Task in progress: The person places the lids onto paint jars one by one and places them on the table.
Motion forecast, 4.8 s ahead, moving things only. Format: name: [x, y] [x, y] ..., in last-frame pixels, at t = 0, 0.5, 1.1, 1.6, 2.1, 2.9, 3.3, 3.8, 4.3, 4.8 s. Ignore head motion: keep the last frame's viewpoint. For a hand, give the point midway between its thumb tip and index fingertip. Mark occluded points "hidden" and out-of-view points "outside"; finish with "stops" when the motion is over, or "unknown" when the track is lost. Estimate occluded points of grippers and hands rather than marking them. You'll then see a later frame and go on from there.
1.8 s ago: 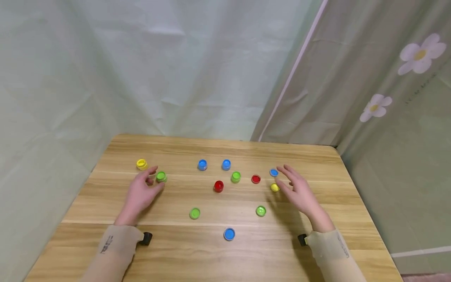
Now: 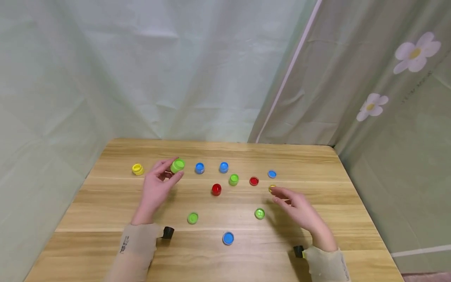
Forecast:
green paint jar: [178, 166] [184, 166] [192, 169] [195, 171] [199, 174] [209, 179] [211, 178] [215, 181] [215, 182] [216, 185]
green jar lid: [259, 214] [259, 214] [259, 214] [260, 214] [258, 204] [241, 174] [238, 175] [233, 176] [225, 180] [223, 183]
left hand: [172, 165] [177, 167] [184, 171] [187, 173] [191, 175] [201, 180] [203, 181] [207, 183] [208, 184] [210, 186]
right hand: [264, 194] [260, 198] [251, 210] [248, 213] [250, 203] [228, 174] [226, 176] [223, 178] [217, 182] [215, 184]

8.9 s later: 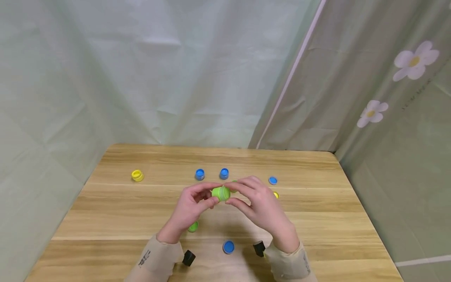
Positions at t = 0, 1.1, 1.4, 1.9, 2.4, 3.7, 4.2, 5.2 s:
green paint jar: [218, 193] [219, 194] [218, 194] [218, 193] [217, 193] [215, 194] [215, 194] [208, 185]
green jar lid: [225, 193] [226, 194] [226, 195] [225, 193] [225, 192] [223, 192] [222, 192] [214, 185]
left hand: [212, 193] [212, 194] [211, 194] [211, 194] [211, 193] [209, 194] [209, 194] [202, 186]
right hand: [218, 195] [221, 191] [218, 196] [218, 196] [217, 196] [215, 196] [214, 197] [228, 184]

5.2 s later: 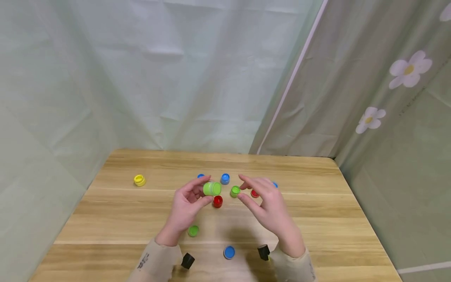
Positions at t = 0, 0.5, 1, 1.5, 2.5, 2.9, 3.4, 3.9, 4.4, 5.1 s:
green paint jar: [210, 189] [183, 190] [166, 201] stops
green jar lid: [216, 189] [183, 187] [166, 199] stops
red paint jar: [218, 201] [218, 201] [218, 201] [218, 201] [218, 201] [217, 201] [217, 201] [207, 187] [204, 183] [202, 183]
left hand: [204, 189] [179, 190] [162, 202] [160, 204] [200, 200] [213, 202] [211, 204] [202, 189] [198, 184] [194, 185]
right hand: [230, 187] [241, 192] [247, 202] [249, 204] [253, 201] [253, 203] [252, 203] [255, 199] [250, 190] [244, 193]

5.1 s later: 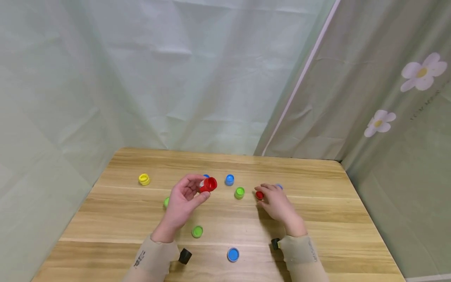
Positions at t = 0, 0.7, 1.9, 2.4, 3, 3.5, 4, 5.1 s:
red paint jar: [208, 185] [208, 185] [212, 186] [219, 192] [223, 195] stops
red jar lid: [259, 195] [261, 197] [255, 180] [252, 183] [241, 192] [235, 194] [233, 197] [230, 198]
left hand: [199, 186] [200, 187] [203, 188] [211, 192] [214, 196] stops
right hand: [249, 195] [250, 197] [248, 187] [241, 181] [229, 192] [226, 195] [223, 197] [220, 200]

